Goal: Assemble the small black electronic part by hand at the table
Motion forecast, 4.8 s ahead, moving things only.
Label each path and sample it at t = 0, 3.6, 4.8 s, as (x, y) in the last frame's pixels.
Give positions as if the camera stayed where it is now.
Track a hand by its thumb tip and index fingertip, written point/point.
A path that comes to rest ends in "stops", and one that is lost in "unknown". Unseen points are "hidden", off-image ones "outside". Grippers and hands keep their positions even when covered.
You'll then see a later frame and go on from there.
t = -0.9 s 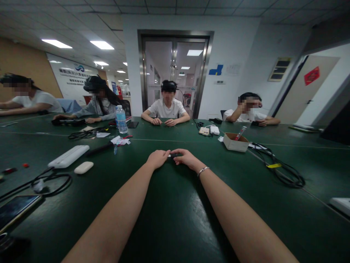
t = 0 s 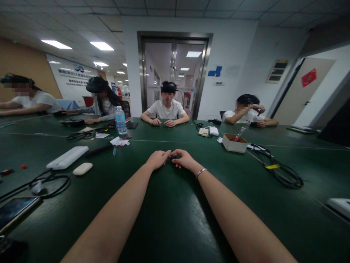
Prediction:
small black electronic part with metal tip: (172, 156) (167, 151) (169, 152)
left hand: (171, 151)/(165, 163) (169, 153)/(170, 149) (166, 152)/(166, 150)

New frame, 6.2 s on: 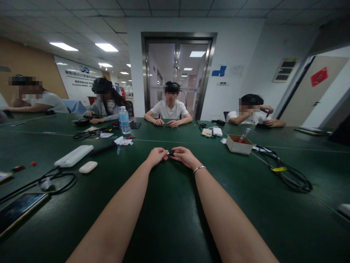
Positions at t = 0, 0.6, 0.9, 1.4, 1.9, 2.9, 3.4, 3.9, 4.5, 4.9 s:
left hand: (169, 151)/(167, 154) (168, 150)/(168, 149) (168, 150)/(167, 150) (169, 152)/(170, 149) (169, 151)/(169, 149) (169, 153)/(170, 149) (169, 153)/(169, 148) stops
right hand: (173, 154)/(174, 150) (173, 152)/(173, 150) (174, 152)/(174, 150) (175, 153)/(174, 149) (175, 153)/(174, 149) (175, 153)/(174, 149) (175, 149)/(175, 150) stops

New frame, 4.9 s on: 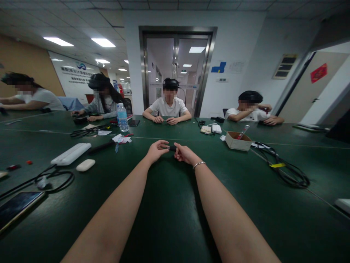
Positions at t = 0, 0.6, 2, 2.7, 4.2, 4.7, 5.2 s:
left hand: (169, 151)/(168, 143) (170, 152)/(170, 146) (171, 150)/(170, 147) (171, 148)/(169, 155) (170, 149)/(171, 148) (170, 148)/(171, 149) (170, 150)/(170, 146)
right hand: (174, 144)/(176, 151) (172, 151)/(174, 143) (175, 152)/(174, 146) (174, 153)/(172, 149) stops

